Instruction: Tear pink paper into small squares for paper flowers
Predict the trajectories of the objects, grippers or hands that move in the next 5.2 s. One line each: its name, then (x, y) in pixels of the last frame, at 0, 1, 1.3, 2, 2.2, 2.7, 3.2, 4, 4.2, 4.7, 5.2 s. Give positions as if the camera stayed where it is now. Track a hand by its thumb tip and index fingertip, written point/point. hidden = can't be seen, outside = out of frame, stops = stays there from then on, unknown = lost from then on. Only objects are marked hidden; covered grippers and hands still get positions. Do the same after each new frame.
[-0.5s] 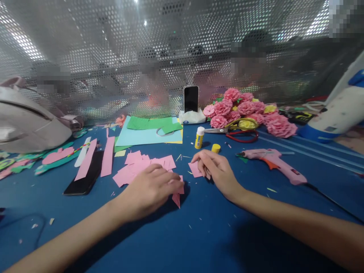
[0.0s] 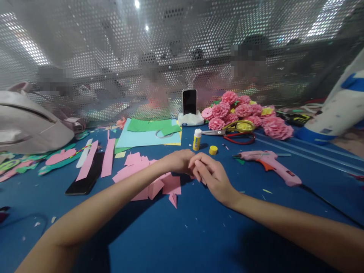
small folded pink paper piece: (173, 200) (184, 172) (182, 171) (177, 168) stops
pink paper square: (184, 170) (161, 172) (170, 183) (173, 202) (173, 203) (175, 204) stops
left hand: (196, 175)/(194, 170) (153, 170)/(152, 185) (162, 180)/(161, 199) (166, 195)/(169, 196) (164, 198)/(172, 199) (170, 209)/(174, 203) (170, 208)/(174, 202) (170, 208)/(174, 203) (170, 209)/(174, 205) (170, 210)/(174, 206) (171, 211)/(175, 203)
right hand: (196, 161)/(192, 169) (184, 167)/(181, 169) (176, 183)/(177, 181) (178, 195)/(175, 195) (182, 204)/(176, 201) (177, 203)/(175, 202) (176, 214)/(175, 202) (180, 211)/(176, 205) (180, 211)/(176, 205) (180, 208)/(176, 205) (181, 201)/(175, 203)

